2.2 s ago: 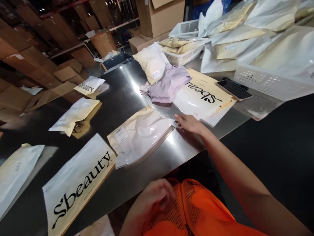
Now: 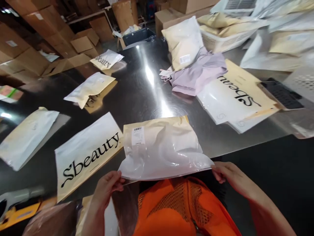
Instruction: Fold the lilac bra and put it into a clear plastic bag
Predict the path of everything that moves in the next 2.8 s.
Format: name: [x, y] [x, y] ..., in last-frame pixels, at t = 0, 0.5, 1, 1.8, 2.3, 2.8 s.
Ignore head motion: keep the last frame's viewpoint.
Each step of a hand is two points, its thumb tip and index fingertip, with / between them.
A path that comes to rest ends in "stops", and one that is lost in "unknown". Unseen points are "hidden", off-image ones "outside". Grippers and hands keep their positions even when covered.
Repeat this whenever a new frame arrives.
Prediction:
clear and cream plastic bag with barcode label: [162, 149] [165, 144] [166, 137] [164, 136] [165, 133] [174, 131]
left hand: [121, 170]/[119, 176] [128, 141]/[127, 144] [129, 137]/[128, 142] [126, 140]/[121, 135] [151, 138]/[152, 140] [152, 126]/[150, 127]
right hand: [212, 163]/[222, 179] [185, 116]/[185, 120] [194, 110]/[194, 111] [134, 110]/[133, 107] [177, 172]/[170, 169] unknown

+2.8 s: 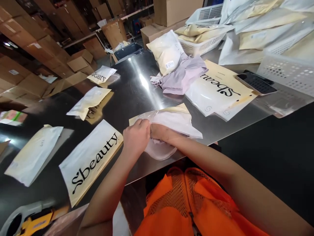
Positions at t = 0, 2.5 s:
clear and cream plastic bag with barcode label: [166, 126] [87, 143]
left hand: [147, 124]/[146, 126] [80, 148]/[69, 147]

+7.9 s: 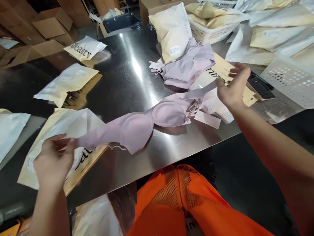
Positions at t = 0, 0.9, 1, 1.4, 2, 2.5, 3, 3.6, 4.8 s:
lilac bra: [153, 120] [160, 121] [160, 121] [158, 119] [163, 119] [161, 125] [159, 130] [158, 129] [162, 126]
left hand: [77, 138]/[69, 134] [158, 133]/[160, 126] [158, 133]/[160, 126] [159, 132]/[161, 128] [163, 125]/[163, 126] [161, 139]/[162, 139] [133, 150]/[130, 154] [131, 145]/[129, 152] [170, 142]/[162, 146]
right hand: [215, 80]/[228, 68] [164, 131]/[162, 127] [165, 130]/[164, 128] [169, 124]/[170, 121] [180, 124]/[179, 129] [187, 136]/[186, 139] [189, 144]/[188, 145] [184, 148]/[187, 143] [168, 157]/[164, 149]

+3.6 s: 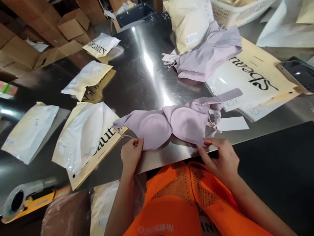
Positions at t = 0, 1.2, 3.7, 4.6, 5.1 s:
lilac bra: [170, 125] [175, 121] [145, 136] [165, 122] [191, 139]
left hand: [142, 138]/[140, 145] [183, 137]/[174, 141] [115, 145]/[112, 146] [162, 141]/[154, 126] [131, 138]/[131, 132]
right hand: [198, 145]/[202, 140] [180, 153]/[175, 145] unknown

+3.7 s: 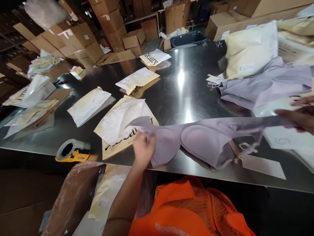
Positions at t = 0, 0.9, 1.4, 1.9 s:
lilac bra: [183, 139] [199, 135] [226, 161] [301, 207]
left hand: [154, 137]/[151, 137] [192, 151]/[186, 136] [166, 137]/[166, 132] [251, 104]/[268, 95]

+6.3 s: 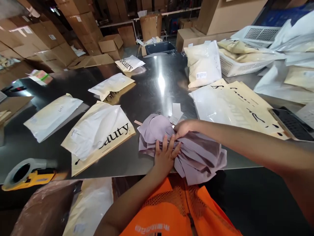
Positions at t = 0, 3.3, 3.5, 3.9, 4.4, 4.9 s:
lilac bra: [159, 134] hidden [168, 133] [173, 139] [170, 139] [161, 150]
bunch of lilac garments with tags: [199, 156] hidden [191, 167] [194, 184] [193, 187] [201, 189]
white and cream Sbeauty plastic bag: [113, 136] [150, 122] [138, 123] [142, 115] [136, 130] [143, 128]
left hand: [173, 152]/[180, 143] [151, 143]/[154, 132] [150, 141]/[150, 125] [146, 135]/[156, 114] [146, 141]/[151, 118] [145, 145]/[150, 121]

